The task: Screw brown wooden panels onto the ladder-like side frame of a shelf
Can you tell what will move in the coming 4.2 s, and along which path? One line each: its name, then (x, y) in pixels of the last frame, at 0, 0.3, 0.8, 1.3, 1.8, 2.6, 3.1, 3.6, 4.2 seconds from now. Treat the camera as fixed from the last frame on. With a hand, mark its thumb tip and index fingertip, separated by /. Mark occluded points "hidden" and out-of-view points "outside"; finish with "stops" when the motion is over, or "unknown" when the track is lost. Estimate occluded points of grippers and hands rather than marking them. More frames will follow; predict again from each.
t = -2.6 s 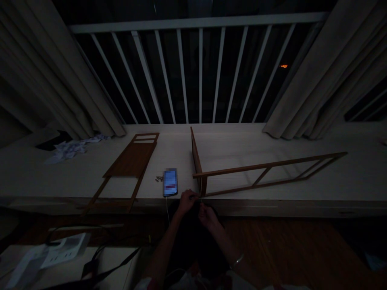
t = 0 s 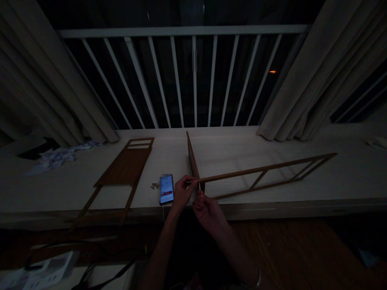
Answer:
wooden ladder-like side frame with attached panel: (258, 180) (258, 179) (258, 180) (259, 179) (259, 179) (259, 179) (259, 179) (260, 179) (242, 171)
small metal hex key: (200, 188) (199, 188) (200, 187) (200, 187) (201, 186) (201, 187) (203, 201) (225, 217) hidden
left hand: (196, 182)/(196, 181) (197, 182)/(196, 181) (197, 182)/(196, 182) (197, 182)/(195, 182) (197, 181)/(195, 182) (197, 182)/(195, 182) (197, 182)/(195, 181) (198, 181)/(196, 178) (182, 163)/(180, 161)
right hand: (200, 195)/(201, 194) (199, 194)/(200, 193) (201, 192)/(200, 193) (202, 192)/(200, 192) (203, 190)/(197, 191) (202, 191)/(202, 192) (208, 209)/(206, 211) (227, 225)/(225, 226) (237, 229)/(235, 230)

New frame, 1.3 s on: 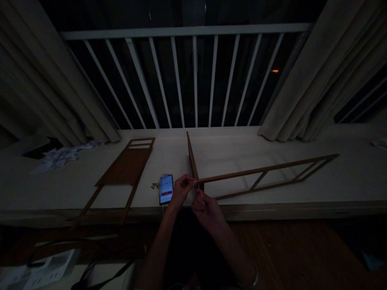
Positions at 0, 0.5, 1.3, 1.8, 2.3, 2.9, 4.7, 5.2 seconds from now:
wooden ladder-like side frame with attached panel: (258, 180) (259, 180) (258, 180) (259, 180) (260, 180) (242, 172) (232, 172) (232, 172)
small metal hex key: (198, 188) (199, 187) (199, 188) (201, 202) (223, 219) hidden hidden hidden
left hand: (195, 183)/(193, 183) (195, 182)/(194, 183) (195, 182)/(193, 183) (196, 183)/(194, 182) (196, 182)/(195, 179) (180, 163)/(179, 162) (194, 201)/(194, 196) (194, 199)/(195, 194)
right hand: (199, 193)/(198, 193) (201, 191)/(195, 192) (200, 192)/(200, 194) (205, 210)/(203, 213) (225, 227)/(223, 227) (235, 231)/(234, 232) unknown

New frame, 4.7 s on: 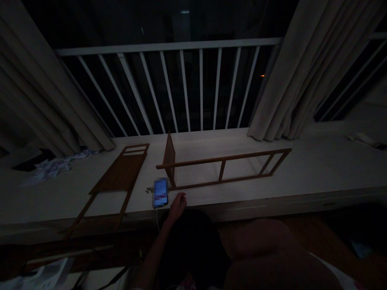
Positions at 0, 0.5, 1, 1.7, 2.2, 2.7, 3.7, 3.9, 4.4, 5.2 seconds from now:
small metal hex key: hidden hidden (207, 179) (227, 181) (224, 183) (223, 183) (217, 184) (216, 185) hidden hidden

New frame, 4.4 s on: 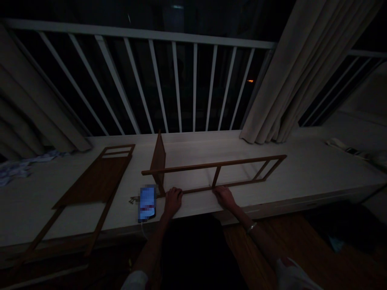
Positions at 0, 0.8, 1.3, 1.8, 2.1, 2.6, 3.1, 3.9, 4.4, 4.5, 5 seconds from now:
small metal hex key: hidden hidden hidden hidden (211, 184) hidden hidden (216, 198) (205, 198) (205, 197) hidden
right hand: (216, 193)/(214, 192) (215, 189)/(215, 186) (216, 189)/(216, 186) (215, 189)/(216, 186) (215, 189)/(215, 186) (215, 190)/(217, 189) (214, 191)/(214, 191) (221, 202)/(220, 202) (212, 201)/(210, 200) (213, 201)/(210, 200) (221, 200)/(217, 196)

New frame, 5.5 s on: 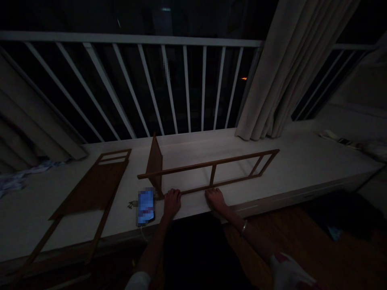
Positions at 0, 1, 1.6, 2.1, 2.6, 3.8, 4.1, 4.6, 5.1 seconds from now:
small metal hex key: hidden (198, 193) (199, 199) (202, 198) (203, 197) (201, 201) stops
right hand: (210, 196)/(208, 194) (203, 201)/(200, 200) (208, 201)/(206, 201) (211, 198)/(208, 198) (213, 201)/(209, 199) (211, 207)/(206, 206) (211, 207)/(206, 205) (218, 196)/(214, 190) (217, 187)/(216, 186)

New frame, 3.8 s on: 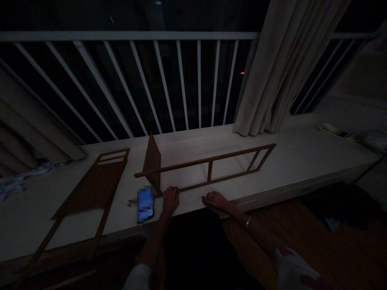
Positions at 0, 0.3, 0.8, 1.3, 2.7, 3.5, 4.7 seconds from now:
left hand: (179, 192)/(179, 190) (179, 192)/(179, 190) (178, 192)/(179, 191) (178, 192)/(179, 192) (153, 213)/(138, 209) (149, 215)/(128, 212) (183, 191)/(184, 187)
right hand: (208, 202)/(204, 202) (208, 202)/(204, 201) (214, 191)/(211, 186) (214, 183)/(213, 182) stops

